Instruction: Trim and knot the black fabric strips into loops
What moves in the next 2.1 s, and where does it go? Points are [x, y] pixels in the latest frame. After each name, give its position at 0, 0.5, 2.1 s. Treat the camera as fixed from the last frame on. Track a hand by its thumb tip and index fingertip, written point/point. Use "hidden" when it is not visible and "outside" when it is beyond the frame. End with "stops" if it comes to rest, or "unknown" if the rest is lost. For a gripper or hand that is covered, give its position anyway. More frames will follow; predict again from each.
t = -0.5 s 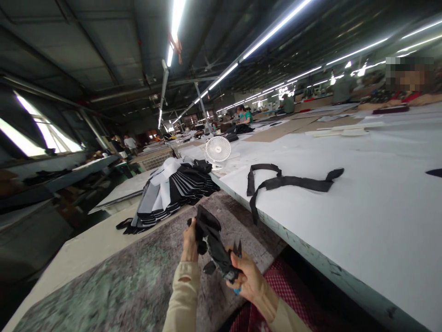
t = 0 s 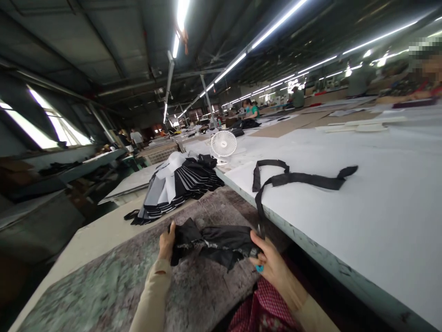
large black fabric piece: [213, 243] [207, 237] [202, 240]
blue-handled thread snips: [260, 247] hidden [239, 253]

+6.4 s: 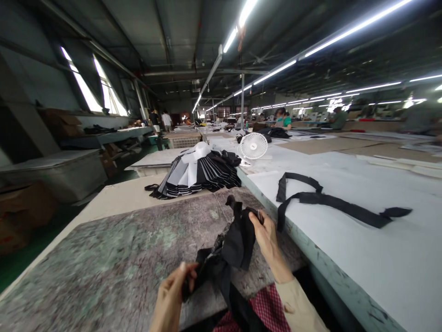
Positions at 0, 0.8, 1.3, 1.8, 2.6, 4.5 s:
large black fabric piece: [228, 251] [231, 240] [219, 232] [181, 237] [208, 251] [203, 214]
left hand: [185, 263]/[195, 265] [210, 225]/[211, 245] unknown
right hand: [254, 210]/[252, 211] [238, 205]/[239, 211] [251, 187]/[251, 192] [238, 196]/[245, 204] [200, 222]/[193, 212] [197, 149]/[207, 154]

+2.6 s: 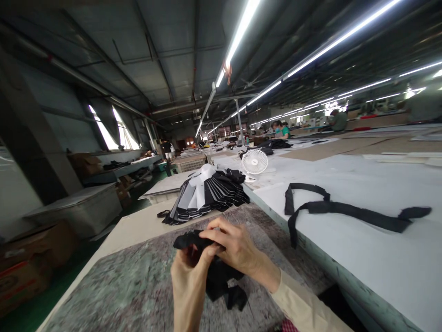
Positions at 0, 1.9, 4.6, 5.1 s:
large black fabric piece: [218, 272] [210, 236] [188, 276] [186, 274]
wide black fabric strip: hidden hidden [286, 213] [300, 211]
blue-handled thread snips: hidden hidden [318, 165] [328, 167]
left hand: [209, 243]/[201, 240] [199, 156]/[200, 169] [257, 246]/[257, 239] [221, 214]/[217, 212]
right hand: [208, 244]/[201, 235] [199, 178]/[208, 181] [322, 123]/[323, 148] unknown

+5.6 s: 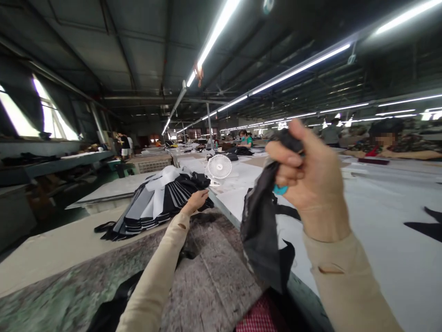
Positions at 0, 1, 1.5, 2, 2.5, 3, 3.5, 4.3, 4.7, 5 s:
wide black fabric strip: [262, 221] [198, 209] [179, 256] [191, 275] [192, 286] [197, 293] [198, 295] [203, 297] [204, 300] [198, 298]
blue-handled thread snips: [281, 184] hidden hidden hidden hidden outside outside outside outside [250, 314]
left hand: [213, 183]/[215, 188] [194, 213]/[189, 212] [173, 273]/[186, 282] [215, 296]/[213, 297] [209, 303]/[203, 279] [221, 313]/[214, 286] [218, 308]/[213, 302] [224, 319]/[218, 296] [223, 320]/[214, 295] [212, 313]/[206, 297]
right hand: [288, 121]/[294, 155] [198, 159]/[200, 161] [197, 271]/[192, 273] [223, 311]/[214, 309] [227, 313]/[223, 317] [226, 310]/[228, 319] [229, 307]/[228, 314] [227, 329]/[231, 329] [227, 324]/[229, 331] [230, 326]/[229, 308]

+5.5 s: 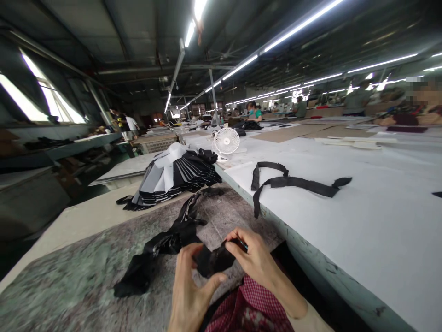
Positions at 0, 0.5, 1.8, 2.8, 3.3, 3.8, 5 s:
wide black fabric strip: [215, 259] [180, 217] hidden [269, 189] [240, 213] [209, 238] [220, 227]
narrow black fabric strip: [290, 181] [290, 181] [290, 181] [290, 181] [294, 179] [303, 186] [286, 185]
left hand: [221, 269]/[204, 250] [163, 200]/[172, 200] unknown
right hand: [229, 242]/[228, 246] [169, 192]/[180, 197] unknown

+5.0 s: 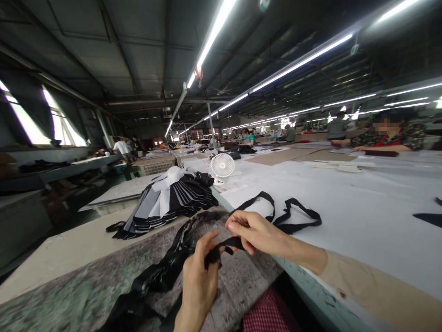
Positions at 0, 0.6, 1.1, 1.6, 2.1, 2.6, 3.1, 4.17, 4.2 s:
wide black fabric strip: [214, 255] [218, 251] [220, 263] [215, 286] [220, 294] [211, 294] [216, 296] [218, 299] [218, 299]
left hand: [223, 251]/[216, 235] [221, 250]/[230, 241] [217, 237]/[212, 226] [226, 252]/[214, 248] [224, 247]/[219, 245] [216, 257]/[214, 257] [219, 250]/[209, 244] [222, 252]/[214, 247] [222, 252]/[215, 250]
right hand: [227, 224]/[229, 232] [228, 237]/[236, 240] [228, 233]/[234, 242] [220, 256]/[212, 237] [222, 245]/[224, 245] [225, 255]/[224, 251] [225, 252]/[227, 258] [229, 252]/[227, 253] [229, 253]/[228, 253]

